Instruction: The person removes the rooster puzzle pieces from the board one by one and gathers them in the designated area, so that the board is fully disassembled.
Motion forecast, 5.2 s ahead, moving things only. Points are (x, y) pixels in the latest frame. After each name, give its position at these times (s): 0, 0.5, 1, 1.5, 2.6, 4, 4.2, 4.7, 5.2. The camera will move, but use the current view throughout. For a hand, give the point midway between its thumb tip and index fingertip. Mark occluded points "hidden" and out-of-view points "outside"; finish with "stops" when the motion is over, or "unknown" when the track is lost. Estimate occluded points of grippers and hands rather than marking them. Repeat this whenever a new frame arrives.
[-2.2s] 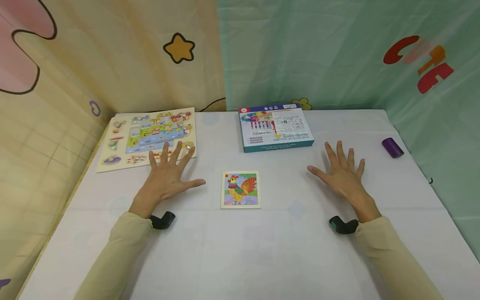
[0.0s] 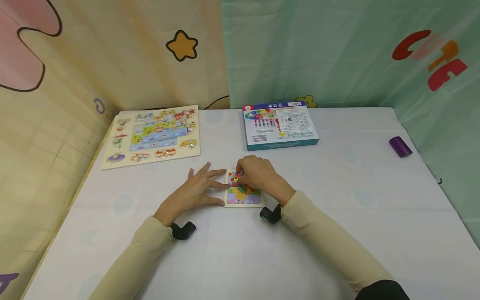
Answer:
rooster head puzzle piece with sun: (233, 178) (233, 178) (234, 177) (234, 177) (233, 176) (273, 174) stops
right hand: (235, 180) (235, 179) (235, 178) (232, 178) (233, 175) (273, 171) stops

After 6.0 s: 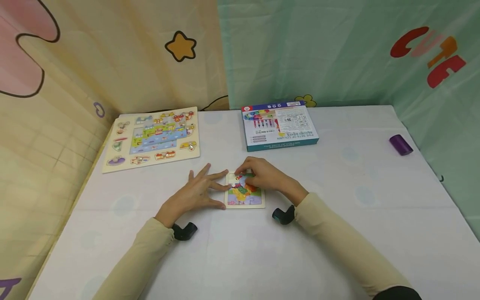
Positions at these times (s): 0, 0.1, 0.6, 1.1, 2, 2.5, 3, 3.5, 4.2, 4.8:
blue and green puzzle piece with red spot: (244, 178) (244, 178) (243, 177) (244, 177) (252, 175) (281, 175) (289, 176) stops
right hand: (239, 179) (238, 180) (238, 181) (240, 174) (254, 172) (282, 170) (292, 171) (292, 172) (286, 170) (255, 172)

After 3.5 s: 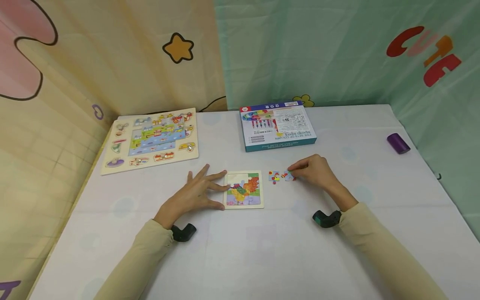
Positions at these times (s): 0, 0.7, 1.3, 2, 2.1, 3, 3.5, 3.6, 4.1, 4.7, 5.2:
green and red tail puzzle piece: (253, 178) (253, 178) (253, 178) hidden hidden hidden (253, 179) (252, 179) (251, 179) (278, 175) (305, 176)
right hand: (290, 172) (284, 170) (253, 172) (251, 174) (251, 174) (249, 173) (248, 175) (250, 176) (250, 176) (279, 171) (305, 170)

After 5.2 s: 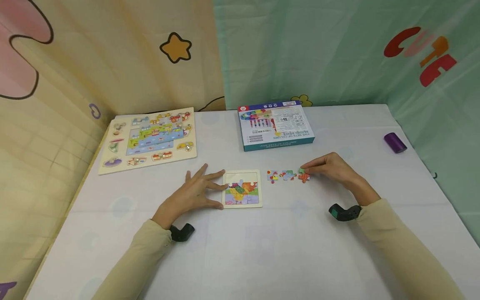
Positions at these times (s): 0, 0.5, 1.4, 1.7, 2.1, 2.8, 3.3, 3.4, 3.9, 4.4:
purple and green rooster chest puzzle piece: (231, 189) (231, 189) (231, 189) (231, 189) (231, 189) (231, 189) (231, 189) (231, 189) (231, 188) (252, 188)
right hand: (303, 169) (303, 170) (305, 167) (289, 167) (250, 180) (233, 188) (233, 188) (232, 188) (233, 188) (255, 184)

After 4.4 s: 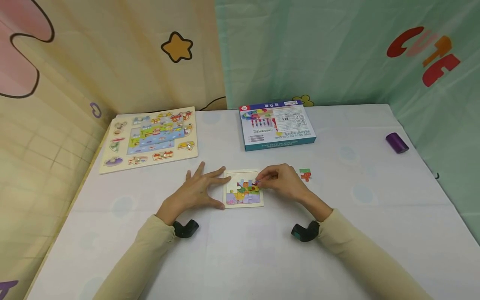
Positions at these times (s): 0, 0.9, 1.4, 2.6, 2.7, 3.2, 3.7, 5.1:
purple and green rooster chest puzzle piece: (253, 187) (274, 188) stops
right hand: (256, 184) (276, 185) (276, 187) (276, 184) (272, 183) (250, 185) stops

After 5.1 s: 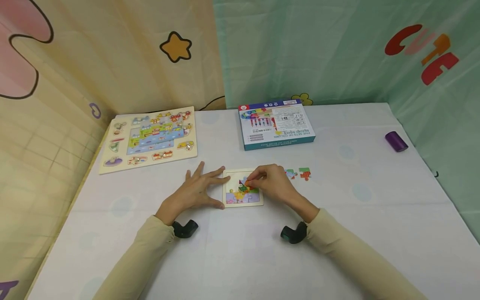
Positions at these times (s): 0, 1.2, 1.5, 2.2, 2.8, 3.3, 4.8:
green and orange rooster body puzzle piece: (245, 187) (286, 188) (292, 189) (291, 190) (291, 190) (290, 190) hidden
right hand: (246, 184) (287, 183) (294, 183) (294, 184) (294, 184) (292, 182) (255, 187)

